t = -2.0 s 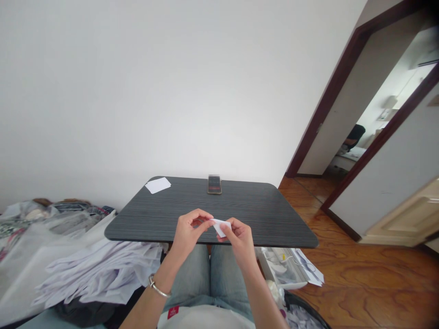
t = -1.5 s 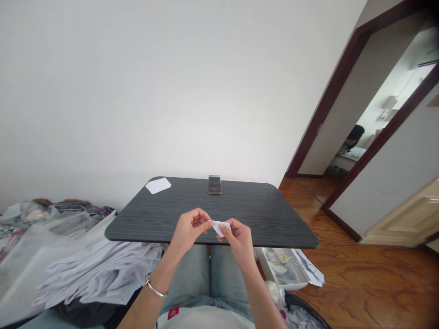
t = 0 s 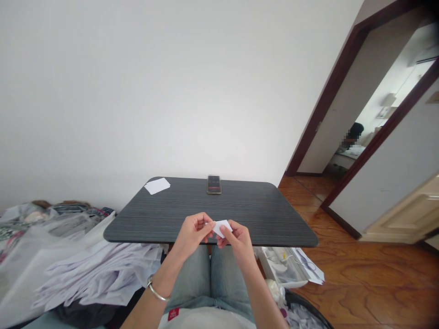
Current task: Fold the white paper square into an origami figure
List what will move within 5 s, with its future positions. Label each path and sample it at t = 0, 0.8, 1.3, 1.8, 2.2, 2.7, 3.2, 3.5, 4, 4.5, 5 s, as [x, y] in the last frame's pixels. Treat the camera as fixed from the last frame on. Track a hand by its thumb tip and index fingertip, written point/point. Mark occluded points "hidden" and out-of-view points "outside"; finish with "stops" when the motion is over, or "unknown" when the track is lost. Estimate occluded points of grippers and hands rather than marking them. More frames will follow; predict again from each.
left hand: [218, 223]/[213, 230] [216, 223]/[212, 234] [210, 217]/[213, 226] [214, 224]/[212, 233] [215, 222]/[214, 229] [221, 222]/[218, 229] [221, 224]/[220, 227] [218, 227]/[222, 225] [213, 223]/[219, 216] [214, 220]/[215, 219] [219, 231]/[215, 208]
right hand: [221, 225]/[219, 232] [223, 226]/[222, 236] [224, 225]/[223, 235] [224, 224]/[223, 233] [222, 224]/[221, 235] [218, 226]/[218, 238] [221, 224]/[219, 237] [223, 222]/[221, 236] [226, 219]/[224, 233] [223, 227]/[219, 220] [222, 223]/[221, 222]

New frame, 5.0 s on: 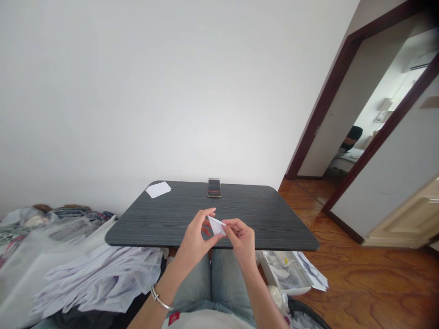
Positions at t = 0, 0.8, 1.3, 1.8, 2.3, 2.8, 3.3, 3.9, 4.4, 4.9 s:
left hand: [219, 234]/[216, 211] [220, 232]/[216, 208] [212, 224]/[214, 211] [212, 221]/[213, 217] [214, 224]/[217, 222] [216, 224]/[217, 222] [215, 223]/[217, 221] [214, 225]/[218, 223] [216, 224]/[217, 222] [215, 223]/[213, 216]
right hand: [223, 225]/[222, 225] [228, 223]/[228, 226] [226, 224]/[227, 228] [222, 226]/[222, 230] [223, 227]/[223, 225] [224, 229]/[223, 224] [222, 229]/[223, 221] [223, 232]/[224, 221] [224, 227]/[226, 227] [217, 232]/[221, 227]

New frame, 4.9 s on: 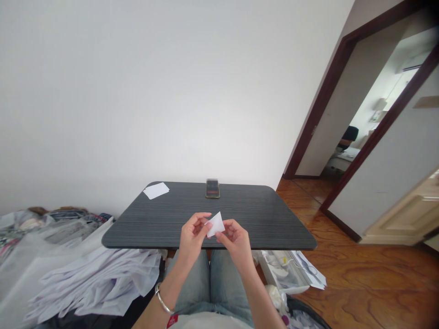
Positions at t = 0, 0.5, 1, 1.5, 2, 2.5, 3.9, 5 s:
folded white origami paper: [216, 225] [215, 229] [214, 234] [215, 239] [215, 239] [214, 237] [216, 236] [220, 222]
left hand: [213, 224]/[212, 217] [213, 229]/[217, 218] [211, 244]/[210, 237] [209, 240]/[208, 244] [214, 245]/[209, 246] [214, 249]/[214, 251] [212, 242]/[212, 248] [216, 241]/[223, 223]
right hand: [215, 232]/[219, 227] [215, 237]/[218, 234] [218, 237]/[221, 240] [213, 255]/[219, 250] [215, 250]/[218, 253] [216, 248]/[218, 248] [220, 242]/[219, 241] [223, 230]/[224, 233]

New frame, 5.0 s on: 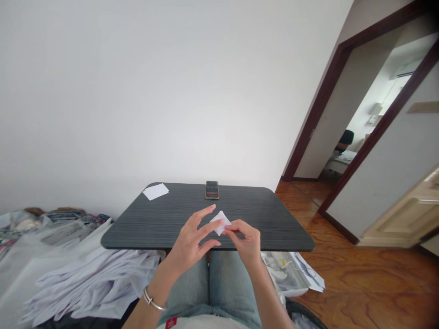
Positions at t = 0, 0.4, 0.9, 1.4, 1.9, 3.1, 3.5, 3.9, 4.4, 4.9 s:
folded white origami paper: [220, 222] [219, 220] [219, 219] [218, 218] [217, 219] [215, 223] [216, 225] [218, 225] [222, 233] [223, 233]
left hand: [217, 240]/[224, 222] [216, 234]/[224, 224] [212, 226]/[216, 224] [215, 222]/[214, 207] [213, 220]/[215, 211] [217, 232]/[223, 214] [214, 233]/[219, 217] [216, 232]/[220, 220] [218, 239]/[223, 213] [220, 238]/[226, 213]
right hand: [224, 230]/[224, 232] [223, 229]/[221, 231] [220, 231]/[221, 234] [221, 229]/[221, 233] [219, 229]/[225, 220] [219, 229]/[218, 241] [220, 230]/[218, 242] [220, 231]/[216, 241] [224, 230]/[221, 230] [225, 229]/[221, 231]

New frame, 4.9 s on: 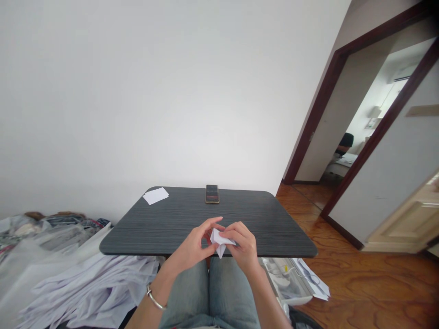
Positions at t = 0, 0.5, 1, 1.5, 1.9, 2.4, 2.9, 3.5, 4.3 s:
folded white origami paper: [221, 240] [221, 238] [220, 241] [219, 241] [218, 242] [218, 239] [217, 237] [216, 233] [211, 231]
left hand: [218, 245]/[224, 219] [217, 242]/[225, 224] [220, 234]/[226, 228] [219, 238]/[224, 229] [217, 240]/[223, 231] [216, 238]/[222, 230] [215, 237]/[222, 228] [215, 236]/[220, 226] [213, 232]/[218, 224]
right hand: [223, 236]/[219, 238] [225, 232]/[222, 234] [227, 234]/[222, 235] [227, 236]/[221, 235] [226, 239]/[219, 237] [230, 242]/[220, 232] [232, 242]/[222, 233] [227, 237]/[224, 235] [227, 239]/[223, 238]

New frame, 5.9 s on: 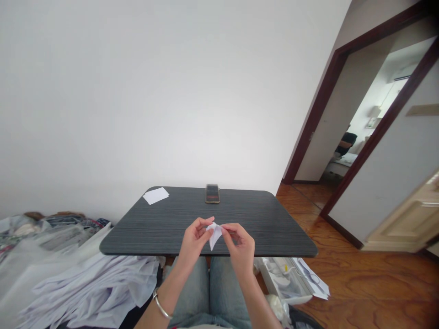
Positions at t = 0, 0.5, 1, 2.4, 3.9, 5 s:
left hand: [216, 229]/[212, 227] [214, 228]/[206, 230] [215, 230]/[209, 223] [217, 232]/[218, 221] [218, 231]/[219, 219] [217, 230]/[219, 223]

